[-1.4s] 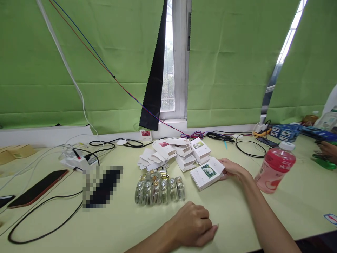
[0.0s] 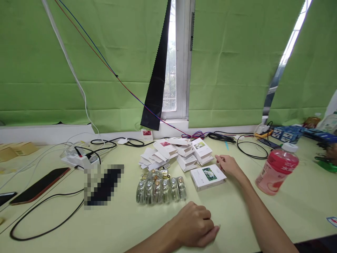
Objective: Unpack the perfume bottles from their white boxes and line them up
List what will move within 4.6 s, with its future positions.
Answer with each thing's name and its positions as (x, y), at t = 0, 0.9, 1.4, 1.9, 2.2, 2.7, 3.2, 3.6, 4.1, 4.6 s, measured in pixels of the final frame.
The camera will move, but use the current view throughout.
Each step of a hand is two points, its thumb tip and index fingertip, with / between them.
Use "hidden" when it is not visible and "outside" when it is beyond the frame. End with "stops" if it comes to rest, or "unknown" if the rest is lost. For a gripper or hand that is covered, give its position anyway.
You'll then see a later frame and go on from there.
white perfume box with green flower picture: (179, 141) (179, 141) (177, 143) (172, 145) (177, 149) (178, 149) (177, 148) (174, 147) (172, 145) (175, 147)
left hand: (217, 229)/(204, 232) (217, 231)/(203, 233) (217, 232)/(203, 233) (217, 224)/(206, 228) (218, 225)/(210, 224) (195, 185)/(198, 181) (178, 164)/(181, 153) (176, 162)/(177, 153) (172, 156)/(174, 148) (174, 160)/(174, 152)
right hand: (215, 156)/(218, 165) (185, 143)/(187, 142) (184, 144)/(185, 145) (185, 153)/(184, 156) (188, 161)/(187, 163) (189, 163)/(187, 163) (187, 165)/(185, 165) (182, 168)/(178, 167) (181, 171)/(176, 164) (181, 170)/(175, 168)

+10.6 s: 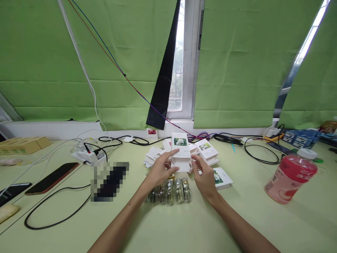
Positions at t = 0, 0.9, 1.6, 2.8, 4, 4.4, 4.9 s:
white perfume box with green flower picture: (181, 147) (177, 145) (173, 143) (181, 148) (184, 152) (184, 153) (184, 155)
left hand: (178, 167)/(179, 150) (175, 159)/(175, 147) (174, 158)/(172, 144) (177, 162)/(177, 149) (163, 148)/(163, 147) (157, 155)/(159, 150) unknown
right hand: (194, 162)/(191, 156) (190, 163)/(189, 157) (189, 165)/(187, 171) (195, 159)/(193, 152) (192, 159)/(194, 154) (192, 160)/(192, 156) (194, 159)/(193, 157)

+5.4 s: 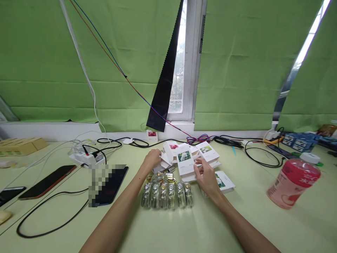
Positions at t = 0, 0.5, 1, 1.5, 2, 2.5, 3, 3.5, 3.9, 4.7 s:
white perfume box with green flower picture: (185, 160) (186, 165) (187, 166) (187, 166) (187, 172) stops
white folded cardboard insert: (160, 163) (159, 164) (157, 163) (162, 152) (181, 158) (187, 158) (190, 156) (188, 158) (188, 158) (188, 162)
right hand: (195, 165)/(195, 161) (194, 166)/(195, 161) (195, 167)/(195, 162) (196, 164)/(196, 162) (190, 167)/(194, 152) (193, 166)/(193, 159) (195, 161)/(195, 157) (198, 160)/(193, 156) (198, 159)/(192, 157) (193, 164)/(189, 164)

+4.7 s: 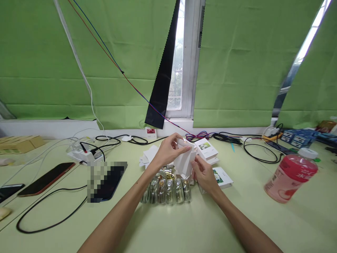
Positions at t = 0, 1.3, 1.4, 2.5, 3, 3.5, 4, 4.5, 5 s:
white folded cardboard insert: (185, 158) (191, 155) stops
left hand: (192, 147)/(185, 143) (198, 162)/(193, 145) (199, 161)/(193, 145) (200, 160)/(194, 138) (201, 160)/(197, 139) (199, 153)/(195, 141) (198, 154)/(197, 140) stops
right hand: (191, 161)/(187, 161) (188, 166)/(191, 166) (189, 166)/(192, 168) (191, 163)/(194, 167) (191, 164)/(195, 168) (189, 165)/(192, 167) (189, 166)/(192, 168) (188, 168)/(191, 168) (188, 168)/(192, 170)

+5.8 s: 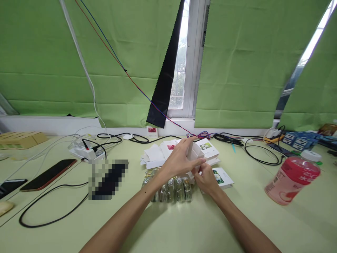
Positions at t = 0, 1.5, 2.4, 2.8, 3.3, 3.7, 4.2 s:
white folded cardboard insert: (195, 154) (189, 151) (180, 152) (182, 152) (184, 153) stops
left hand: (205, 159)/(200, 139) (194, 150)/(192, 136) (182, 137)/(178, 138) (185, 139)/(183, 141) (187, 140)/(183, 141) stops
right hand: (192, 166)/(196, 173) (190, 165)/(189, 154) (187, 167)/(187, 153) (188, 168)/(187, 154) stops

